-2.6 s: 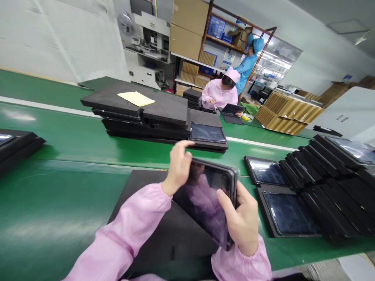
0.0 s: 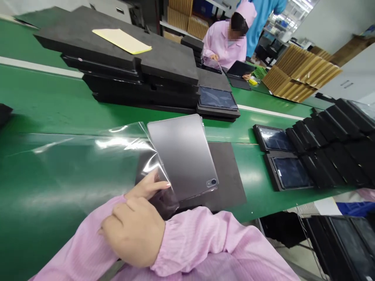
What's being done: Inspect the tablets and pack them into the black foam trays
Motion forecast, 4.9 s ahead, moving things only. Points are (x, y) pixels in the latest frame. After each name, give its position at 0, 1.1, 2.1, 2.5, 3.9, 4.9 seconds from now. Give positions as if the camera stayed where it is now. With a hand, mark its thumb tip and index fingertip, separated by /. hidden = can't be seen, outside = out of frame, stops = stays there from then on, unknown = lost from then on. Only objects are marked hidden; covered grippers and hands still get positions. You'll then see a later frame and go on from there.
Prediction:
gray tablet in clear film: (184, 158) (192, 159) (252, 156) (230, 169) (234, 151) (234, 151)
right hand: (97, 223)/(108, 236) (156, 196)/(159, 204) (259, 181)/(258, 170) (215, 190)/(214, 178) (117, 226)/(129, 229) (149, 207)/(157, 207)

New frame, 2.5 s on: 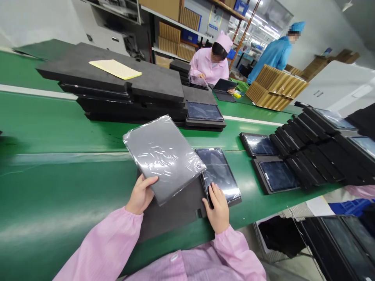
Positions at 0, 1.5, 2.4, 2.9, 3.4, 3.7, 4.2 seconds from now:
gray tablet in clear film: (219, 176) (219, 158) (219, 158) (219, 158) (219, 158) (219, 158) (221, 162)
gray tablet in clear film: (164, 158) (174, 163) (172, 161) (175, 168) (202, 157) (179, 169) (177, 174)
black foam tray: (187, 199) (187, 199) (187, 199) (187, 199) (187, 199) (187, 199) (204, 168)
left hand: (160, 175)/(157, 172) (165, 189)/(167, 174) (164, 188)/(166, 176) (163, 190)/(170, 175) (163, 178)/(171, 170) (162, 172)/(172, 172) (171, 172)/(169, 168)
right hand: (205, 199)/(203, 186) (102, 243)/(115, 246) (136, 218)/(144, 218) (195, 171)/(192, 167) (208, 168)/(203, 160) (165, 195)/(168, 174) (229, 172)/(230, 164)

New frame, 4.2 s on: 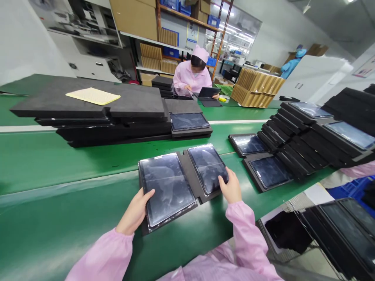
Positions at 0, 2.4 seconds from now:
gray tablet in clear film: (209, 168) (223, 152)
gray tablet in clear film: (166, 188) (256, 196)
black foam tray: (190, 178) (236, 173)
left hand: (159, 188)/(157, 184) (201, 200)/(190, 211)
right hand: (219, 176)/(220, 168) (275, 207)/(269, 209)

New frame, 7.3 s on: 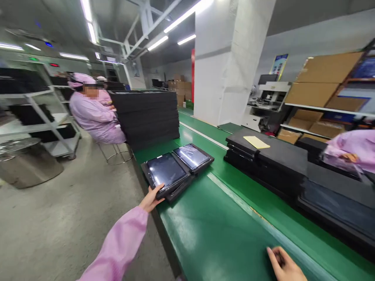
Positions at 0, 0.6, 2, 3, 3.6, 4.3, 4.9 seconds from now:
black foam tray: (179, 165) (258, 265) (274, 266) (277, 256) stops
gray tablet in clear film: (166, 171) (227, 233) (240, 234) (244, 227) stops
gray tablet in clear film: (192, 156) outside outside outside stops
left hand: (165, 183)/(160, 182) (210, 234)/(212, 221) (212, 222)/(214, 214) (216, 236)/(213, 238) (208, 221)/(207, 227) (215, 233)/(212, 214) (214, 233)/(212, 212)

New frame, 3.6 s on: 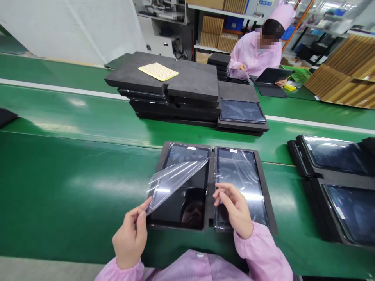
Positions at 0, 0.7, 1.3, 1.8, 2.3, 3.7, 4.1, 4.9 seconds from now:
left hand: (139, 212)/(145, 214) (157, 211)/(150, 191) (156, 210)/(150, 188) (154, 211)/(146, 189) (156, 213)/(157, 206) unknown
right hand: (219, 191)/(215, 187) (195, 196)/(187, 186) (185, 187)/(179, 181) outside (212, 218)/(203, 210) (157, 267)/(149, 230) (155, 263)/(151, 222) (235, 209)/(226, 202)

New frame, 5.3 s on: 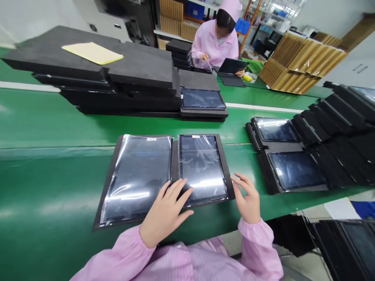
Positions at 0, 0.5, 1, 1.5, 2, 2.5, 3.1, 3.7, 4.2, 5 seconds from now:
gray tablet in clear film: (202, 169) (202, 169) (202, 169) (202, 169) (202, 169) (202, 169) (202, 169) (201, 168) (175, 174) (142, 179)
left hand: (189, 207)/(192, 190) (175, 184)/(171, 190) (167, 196)/(162, 205) (179, 194)/(178, 187) (177, 196)/(178, 177) (175, 198)/(176, 178) (177, 196)/(178, 177) (184, 192)/(181, 174) (152, 197)/(145, 177) (116, 179)/(116, 167)
right hand: (236, 183)/(228, 179) (239, 183)/(233, 179) (228, 182)/(220, 178) (218, 176)/(213, 181) (197, 162)/(187, 166) (176, 236)/(168, 246) (202, 198)/(194, 198) (217, 177)/(219, 172) (198, 184)/(202, 175) (164, 188)/(169, 180)

